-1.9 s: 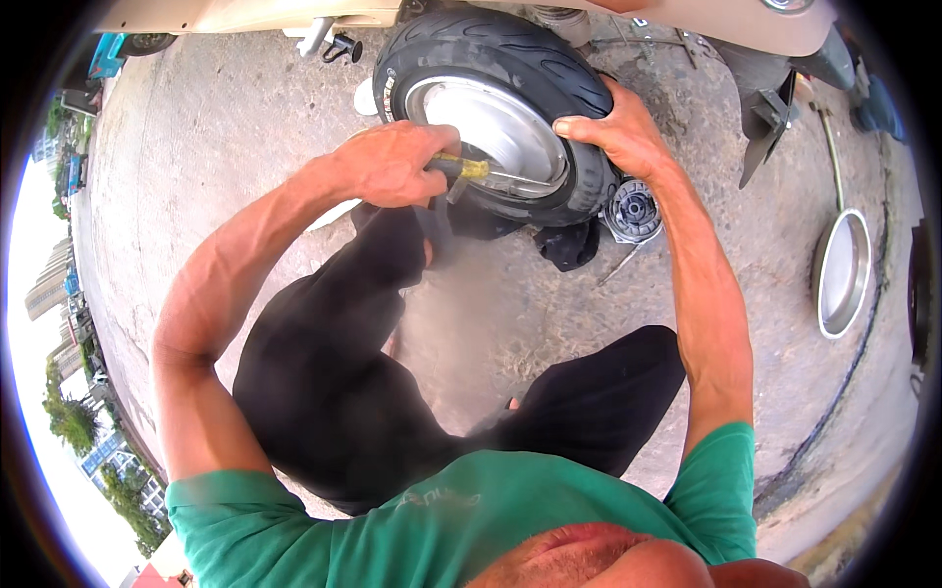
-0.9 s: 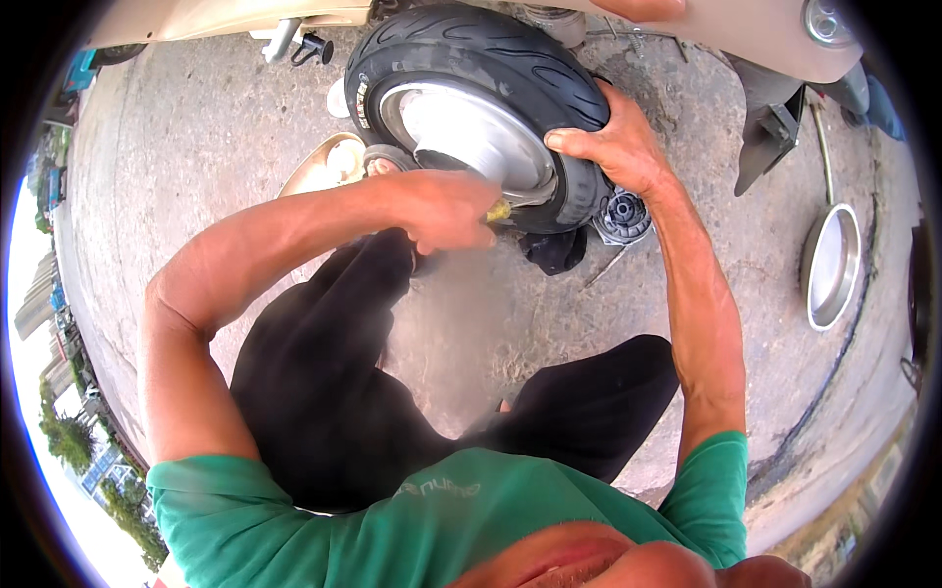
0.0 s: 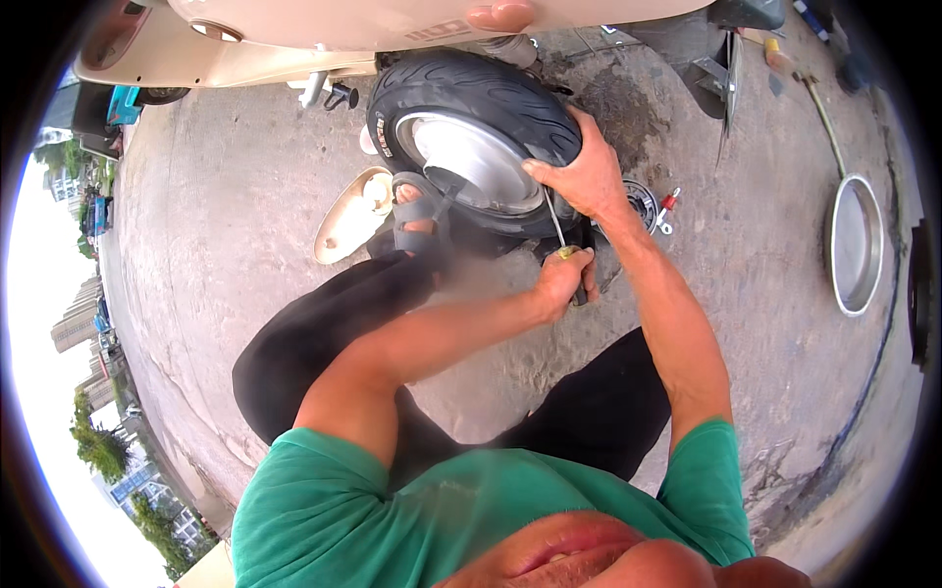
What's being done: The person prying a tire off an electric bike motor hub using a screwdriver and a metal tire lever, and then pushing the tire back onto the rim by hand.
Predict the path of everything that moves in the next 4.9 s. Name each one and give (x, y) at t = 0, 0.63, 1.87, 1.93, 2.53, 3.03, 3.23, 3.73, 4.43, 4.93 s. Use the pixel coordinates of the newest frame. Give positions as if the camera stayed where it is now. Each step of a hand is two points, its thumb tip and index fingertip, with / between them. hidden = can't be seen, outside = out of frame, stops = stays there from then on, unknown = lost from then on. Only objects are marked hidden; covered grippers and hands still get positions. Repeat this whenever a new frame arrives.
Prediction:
yellow-handled screwdriver: (564, 247) (520, 266) hidden hidden (509, 230) (525, 255) (555, 255) (504, 276) hidden hidden
left hand: (590, 251)/(591, 266) (528, 279)/(516, 280) (499, 224)/(497, 220) (500, 223)/(498, 222) (498, 242)/(487, 233) (535, 274)/(524, 272) (577, 269)/(572, 269) (510, 297)/(501, 293) (480, 208)/(480, 203) (485, 218)/(488, 211)
right hand: (525, 151)/(557, 98) (544, 181)/(574, 137) (546, 185)/(574, 135) (548, 185)/(578, 136) (546, 185)/(573, 135) (545, 181)/(573, 135) stops

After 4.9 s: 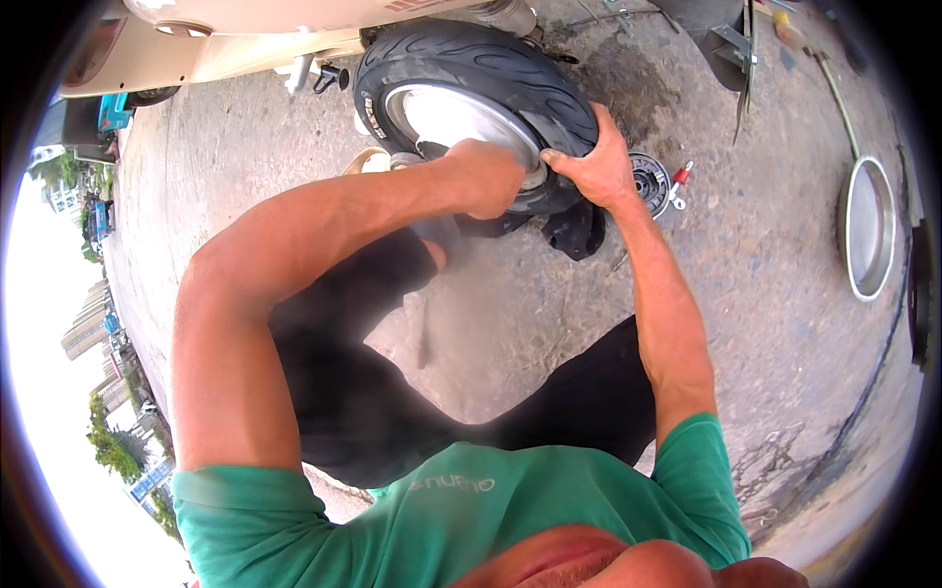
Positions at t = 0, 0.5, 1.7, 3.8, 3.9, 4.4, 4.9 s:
yellow-handled screwdriver: hidden (512, 212) (533, 231) hidden hidden hidden (488, 206)
left hand: (489, 196)/(492, 190) (522, 232)/(512, 237) (544, 239)/(535, 237) (482, 186)/(477, 179) (488, 185)/(485, 179) (488, 188)/(484, 187) (490, 223)/(474, 218)

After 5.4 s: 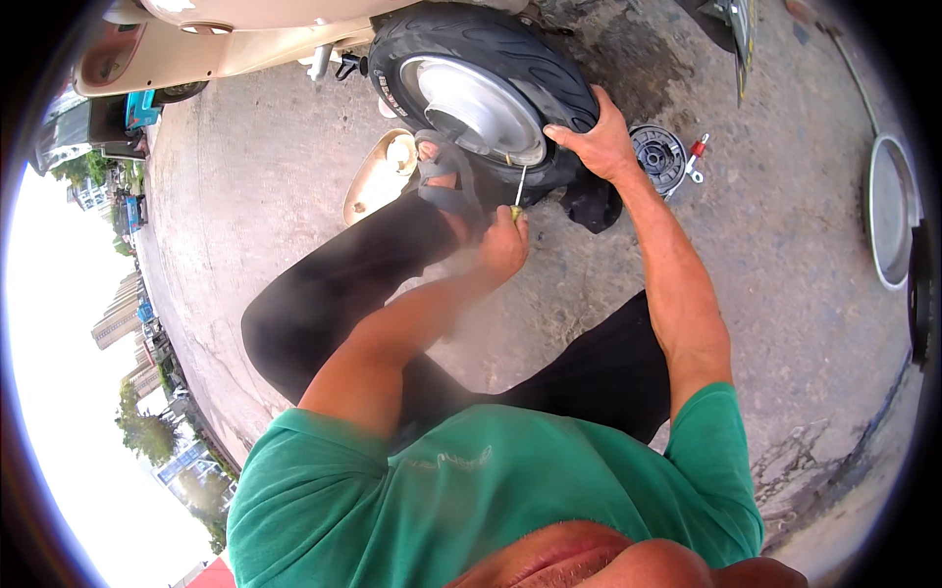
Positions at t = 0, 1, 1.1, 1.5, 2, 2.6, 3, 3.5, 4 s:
yellow-handled screwdriver: (517, 207) (514, 205) (514, 198) (514, 199) (544, 271) (599, 281) stops
left hand: (525, 216)/(511, 217) (520, 215)/(505, 223) (520, 211)/(505, 219) (517, 213)/(507, 225) (544, 305)/(527, 280) (322, 208)/(308, 173) (392, 88)/(364, 72) (414, 80)/(412, 55) (416, 111)/(421, 95)
right hand: (552, 128)/(576, 91) (543, 132)/(570, 95) (543, 126)/(571, 89) (542, 123)/(568, 85) (542, 120)/(571, 83) (546, 114)/(574, 77) (554, 137)/(589, 90) (555, 183)/(576, 142) (578, 162)/(594, 116)

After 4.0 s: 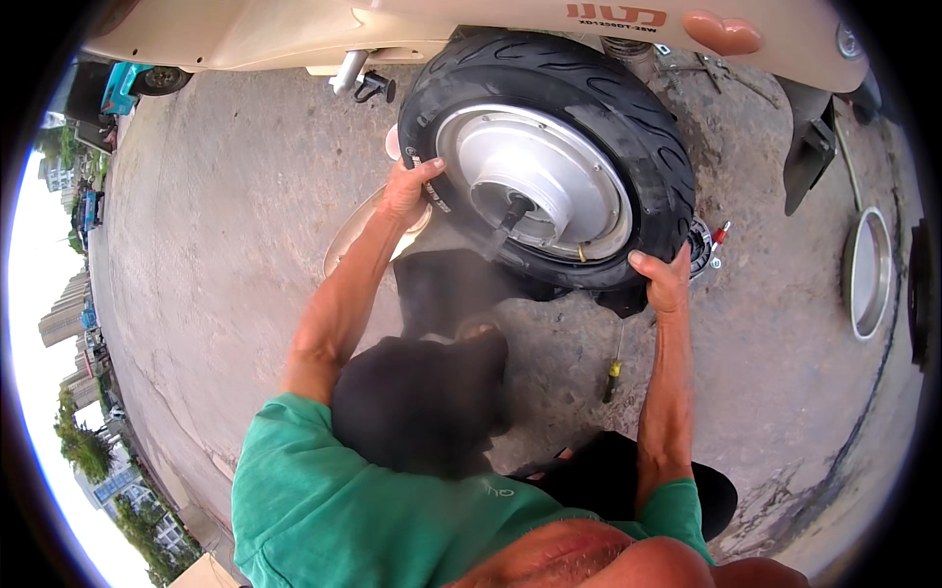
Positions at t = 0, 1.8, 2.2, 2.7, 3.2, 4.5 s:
motor hub wheel with black tire: (542, 165) (570, 174) (568, 172) (571, 177) (572, 175) (583, 170)
yellow-handled screwdriver: (615, 365) (615, 365) (615, 365) (615, 365) (613, 356) (587, 210)
left hand: (443, 162)/(445, 142) (459, 188)/(423, 141) (456, 342)/(439, 268) (624, 355)/(592, 350) (619, 362)/(600, 350) (545, 219)/(570, 192)
right hand: (637, 253)/(648, 202) (659, 177)/(664, 130) (646, 161)/(649, 115) (654, 174)/(652, 118) (655, 179)/(654, 129) (654, 183)/(653, 124)

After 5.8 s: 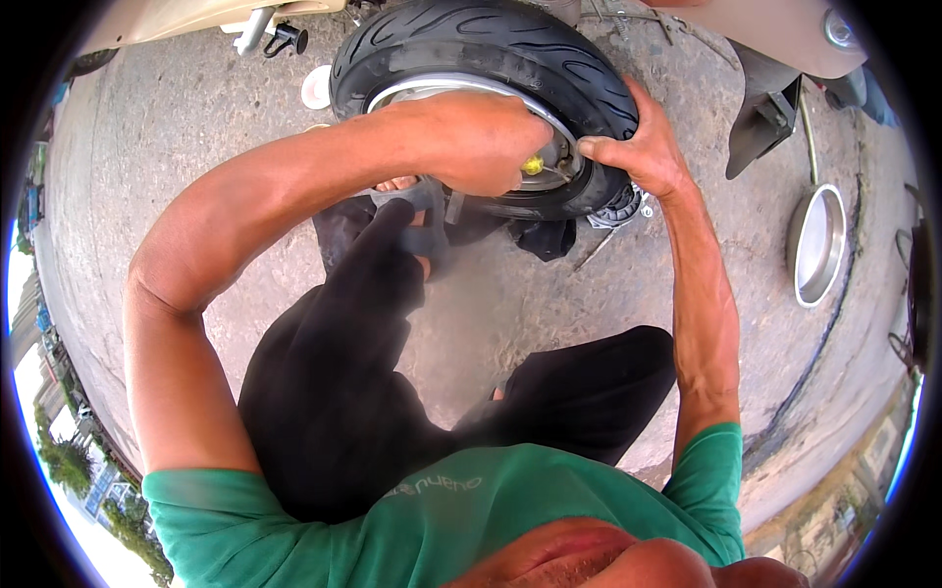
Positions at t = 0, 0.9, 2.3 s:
motor hub wheel with black tire: (486, 91) (481, 118) (481, 119)
yellow-handled screwdriver: (537, 166) (582, 233) (573, 235)
left hand: (503, 171)/(511, 149) (601, 234)/(599, 241) (581, 237)/(570, 243)
right hand: (585, 143)/(592, 80) (561, 135)/(569, 70) (570, 156)/(596, 106)

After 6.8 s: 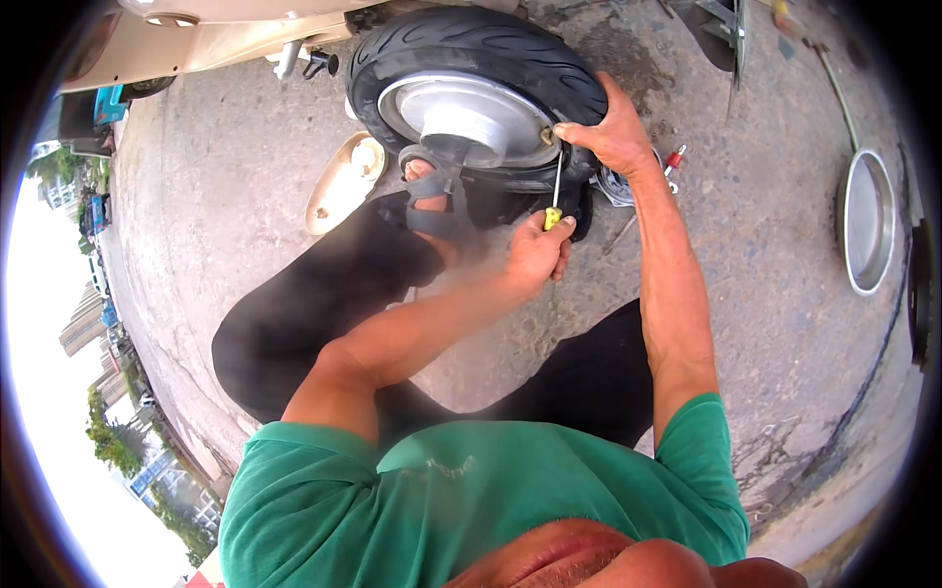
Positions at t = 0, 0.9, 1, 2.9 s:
yellow-handled screwdriver: (553, 212) (560, 208) (558, 210) (487, 194)
left hand: (575, 216)/(571, 230) (577, 216)/(569, 228) (574, 216)/(568, 227) (479, 213)/(469, 194)
right hand: (557, 128)/(574, 78) (527, 95)/(557, 52) (525, 97)/(556, 54) (557, 141)/(584, 94)

